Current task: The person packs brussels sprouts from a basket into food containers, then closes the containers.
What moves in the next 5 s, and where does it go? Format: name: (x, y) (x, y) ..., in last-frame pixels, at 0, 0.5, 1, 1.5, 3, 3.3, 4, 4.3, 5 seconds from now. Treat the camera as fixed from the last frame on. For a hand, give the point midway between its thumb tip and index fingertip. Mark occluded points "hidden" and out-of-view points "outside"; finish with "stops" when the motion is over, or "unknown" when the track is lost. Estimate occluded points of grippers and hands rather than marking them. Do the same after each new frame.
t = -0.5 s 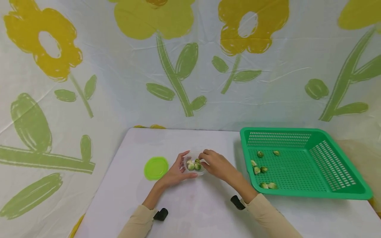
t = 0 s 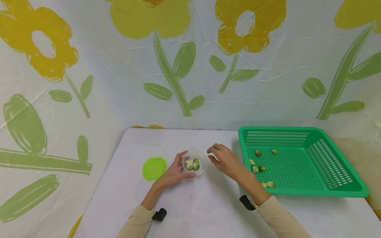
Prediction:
brussels sprout: (252, 162) (252, 162) (252, 162) (252, 162) (252, 160) (253, 160) (255, 159) (255, 156) (255, 147)
right hand: (209, 156) (223, 152) (239, 149) (252, 151) (250, 164) (250, 164) (253, 162) (255, 158) (254, 148)

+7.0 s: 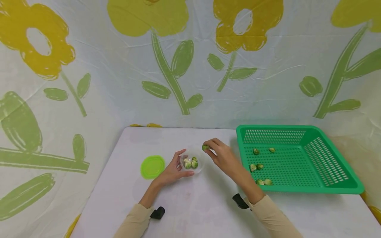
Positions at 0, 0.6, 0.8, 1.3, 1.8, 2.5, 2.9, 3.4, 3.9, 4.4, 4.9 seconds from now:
brussels sprout: (205, 147) (195, 157) (194, 159) (192, 163) (192, 165) stops
right hand: (205, 150) (195, 159) (194, 161) (192, 165) (191, 167) (191, 168) (191, 168) (190, 168) (191, 169) (191, 169) (194, 166)

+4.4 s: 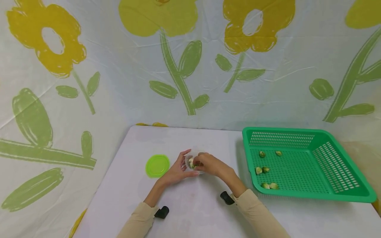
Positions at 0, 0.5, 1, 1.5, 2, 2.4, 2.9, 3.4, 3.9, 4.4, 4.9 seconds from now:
right hand: (196, 169) (198, 166) (207, 162) (219, 157) (235, 156) (246, 157) (257, 162) (264, 170) (268, 178) (270, 187) (272, 189)

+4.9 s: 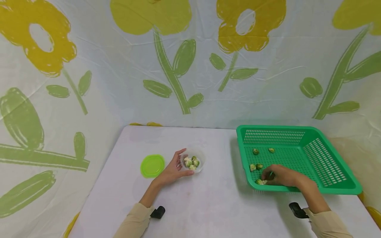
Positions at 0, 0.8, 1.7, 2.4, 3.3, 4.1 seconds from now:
brussels sprout: (264, 181) (260, 166) (250, 151) (235, 147) (214, 148) (199, 152)
right hand: (266, 185) (261, 169) (251, 154) (236, 150) (214, 150) (198, 153)

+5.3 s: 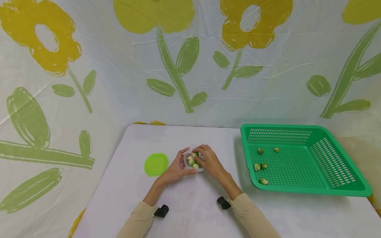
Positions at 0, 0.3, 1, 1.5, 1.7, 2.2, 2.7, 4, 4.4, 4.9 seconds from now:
right hand: (193, 156) (193, 156) (194, 157) (199, 158) (201, 158) (210, 155) (223, 150) (256, 155) (259, 160) (258, 169)

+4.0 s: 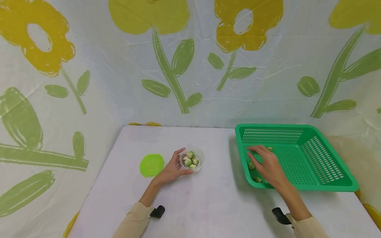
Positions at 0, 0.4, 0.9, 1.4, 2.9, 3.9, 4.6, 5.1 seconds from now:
brussels sprout: (258, 179) (258, 179) (258, 179) (258, 179) (253, 160) (239, 149) (220, 149) (206, 151)
right hand: (250, 154) (253, 159) (253, 167) (253, 179) (253, 160) (241, 149) (221, 149) (206, 151)

